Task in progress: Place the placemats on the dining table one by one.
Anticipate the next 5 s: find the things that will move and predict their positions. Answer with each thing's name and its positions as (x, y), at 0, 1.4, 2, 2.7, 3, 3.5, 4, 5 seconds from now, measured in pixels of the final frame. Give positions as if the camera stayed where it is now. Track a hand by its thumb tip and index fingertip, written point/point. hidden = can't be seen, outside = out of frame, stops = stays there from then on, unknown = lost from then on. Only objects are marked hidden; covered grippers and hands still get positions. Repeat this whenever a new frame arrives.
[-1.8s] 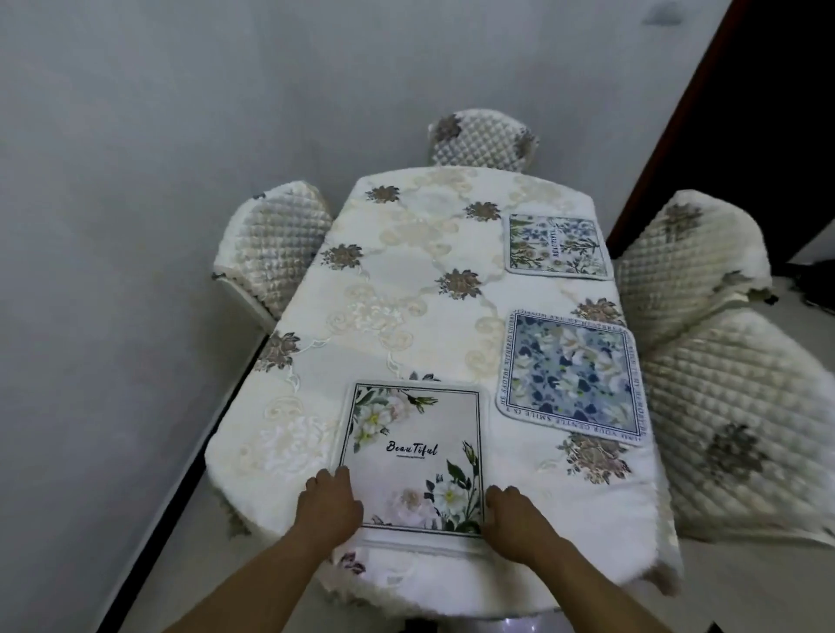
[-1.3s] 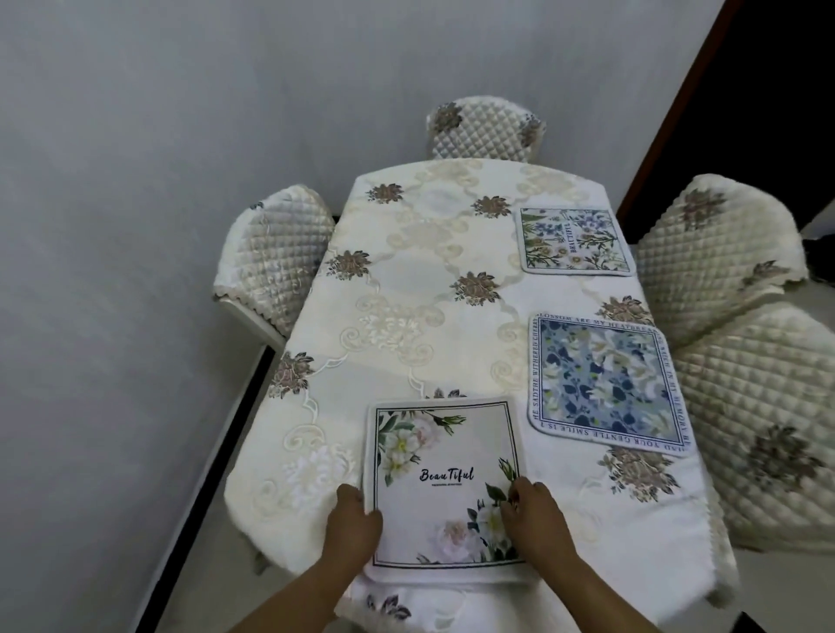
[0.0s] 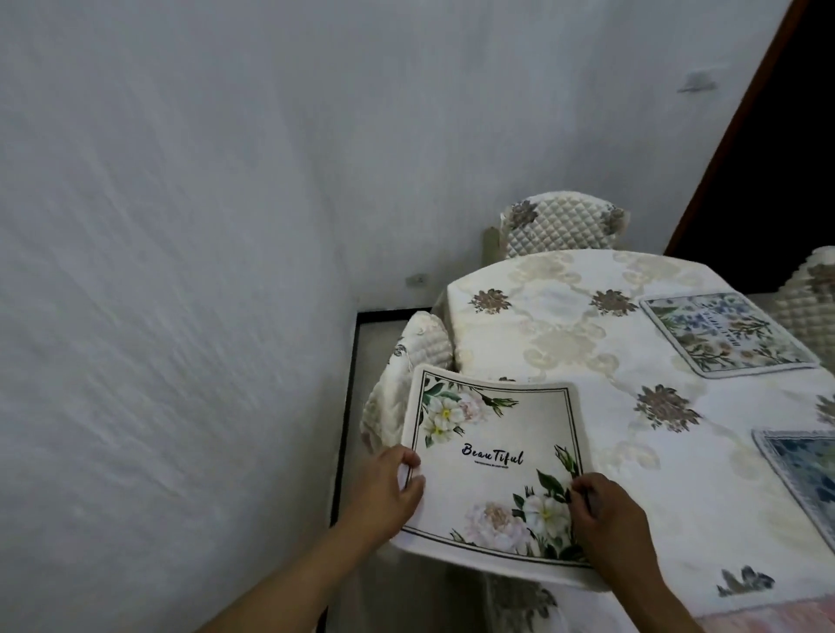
white floral placemat with black border and cursive text: (496, 470) (530, 370) (523, 382) (526, 393) stops
left hand: (422, 474)/(418, 464) (505, 336)/(511, 337) (485, 362)/(506, 359) (554, 383)/(578, 370) (569, 374)/(590, 362) (502, 359)/(510, 344) (491, 354)/(503, 347) (574, 600)/(583, 573)
right hand: (575, 498)/(571, 495) (535, 417)/(526, 415) (495, 379)/(517, 387) (565, 380)/(591, 384) (576, 388)/(603, 389) (526, 424)/(555, 437) (505, 420)/(515, 438) outside

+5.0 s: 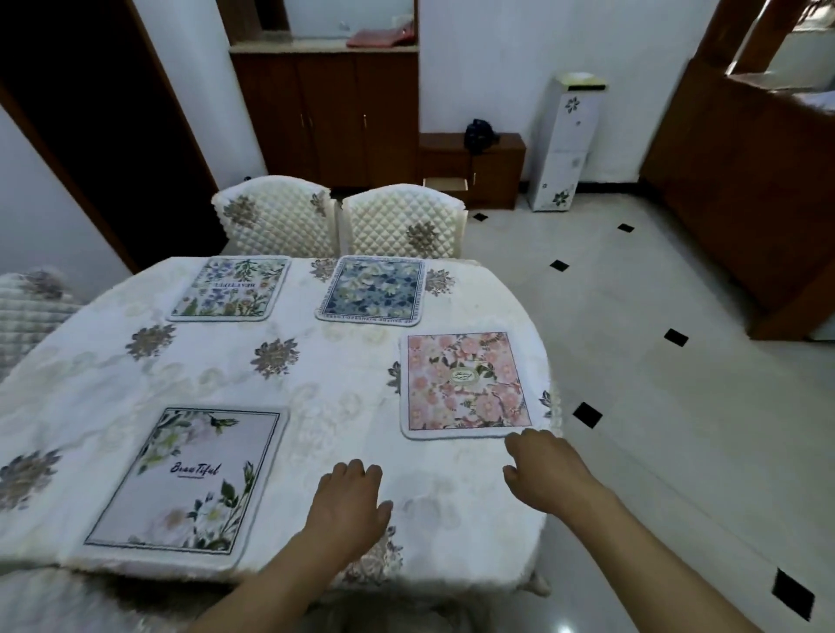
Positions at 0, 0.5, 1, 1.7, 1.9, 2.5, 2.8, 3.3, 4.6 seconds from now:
pink floral placemat: (463, 380) (463, 380) (463, 380) (466, 378) (467, 375) (487, 319) (506, 249) (531, 161) (382, 110)
left hand: (388, 497)/(373, 481) (415, 434)/(399, 429) (461, 408)/(440, 407) (487, 413)/(477, 427) (491, 406)/(490, 414) (510, 349)/(503, 344) (514, 268)/(509, 262) (522, 168)/(518, 161) (373, 109)/(371, 105)
right hand: (507, 458)/(514, 455) (509, 395)/(511, 389) (498, 351)/(488, 349) (471, 326)/(465, 324) (473, 326)/(467, 320) (499, 270)/(495, 268) (528, 210)/(524, 208) (561, 136)/(559, 132) (402, 94)/(401, 91)

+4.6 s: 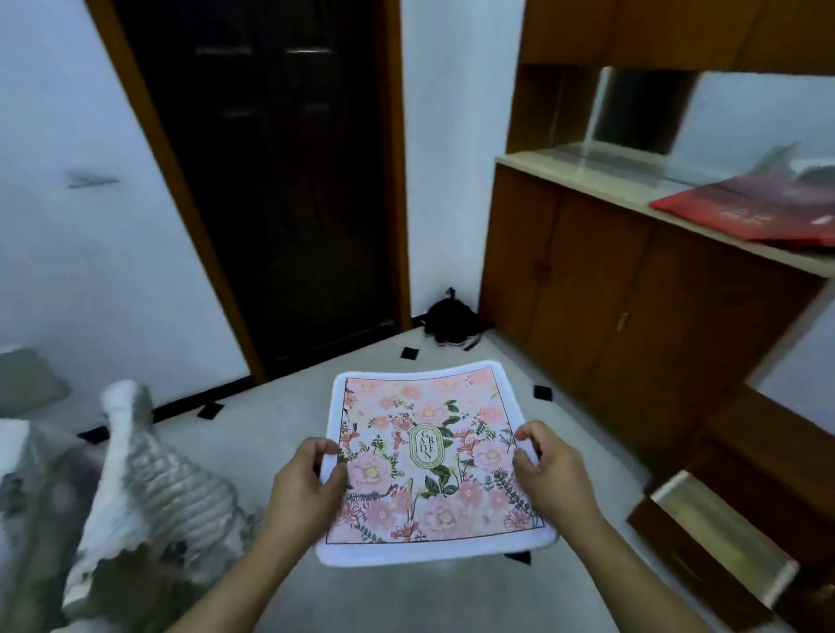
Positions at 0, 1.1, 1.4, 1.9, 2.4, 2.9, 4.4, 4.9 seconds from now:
pink floral placemat: (428, 453) (215, 246) (139, 249) (20, 256) outside outside outside outside
left hand: (342, 466)/(338, 456) (177, 283)/(173, 274) (111, 293)/(107, 287) outside outside outside outside outside
right hand: (520, 453)/(518, 448) (256, 245)/(253, 240) (170, 245)/(168, 241) (62, 249)/(57, 245) outside outside outside outside

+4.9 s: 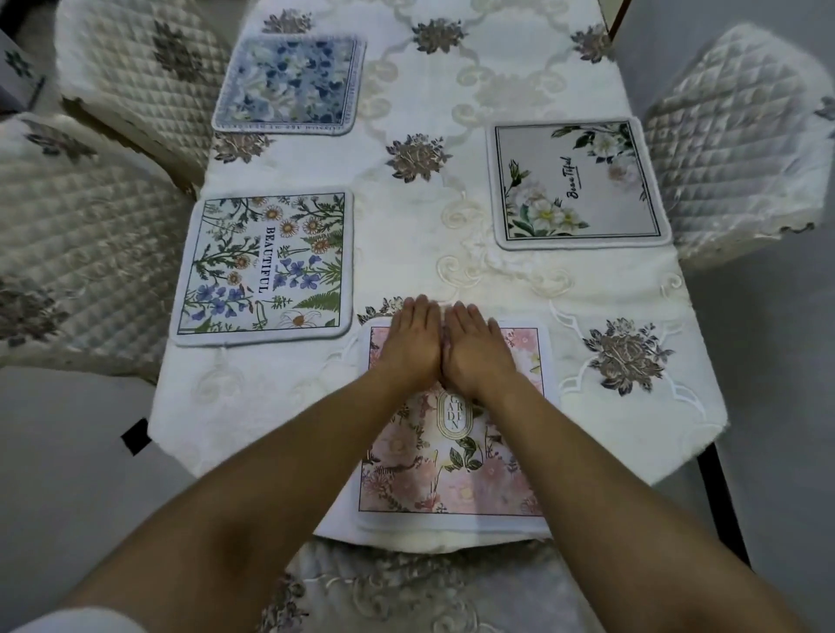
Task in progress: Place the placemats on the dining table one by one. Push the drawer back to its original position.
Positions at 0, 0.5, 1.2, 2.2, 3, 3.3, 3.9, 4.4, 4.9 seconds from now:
pink floral placemat: (453, 418) (454, 416) (446, 449) (218, 544) hidden hidden hidden hidden hidden
left hand: (443, 338)/(433, 303) (399, 359)/(377, 317) (388, 512)/(363, 442) outside outside outside outside outside outside
right hand: (444, 343)/(451, 305) (508, 364)/(524, 325) (508, 534)/(535, 476) outside outside outside outside outside outside

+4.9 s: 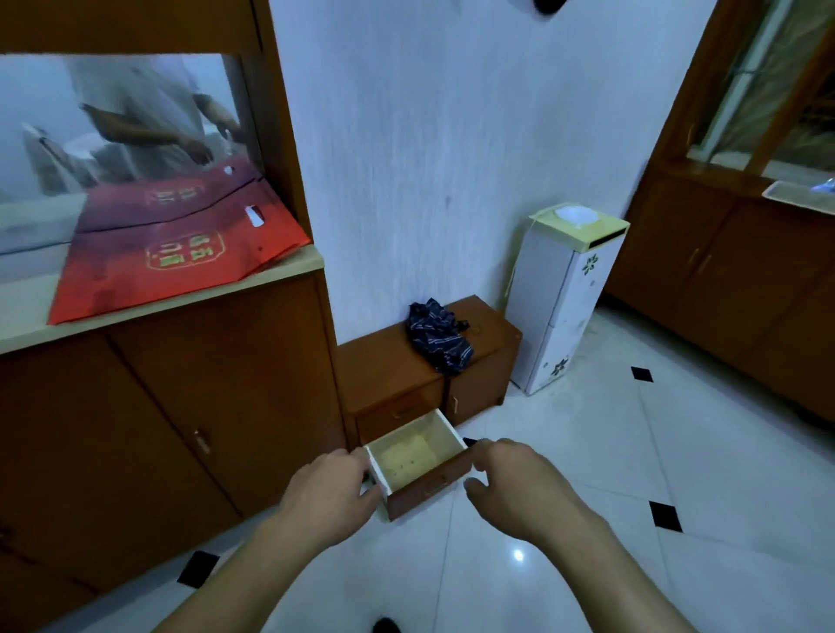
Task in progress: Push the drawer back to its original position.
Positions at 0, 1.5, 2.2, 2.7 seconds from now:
small wooden drawer with white sides: (417, 461) (417, 461) (412, 451) (403, 438)
left hand: (387, 480)/(372, 466) (426, 477)/(422, 486) (419, 473)/(411, 473) (399, 444)/(390, 443)
right hand: (470, 474)/(477, 466) (469, 441)/(472, 444) (452, 456)/(446, 450) (430, 429)/(429, 425)

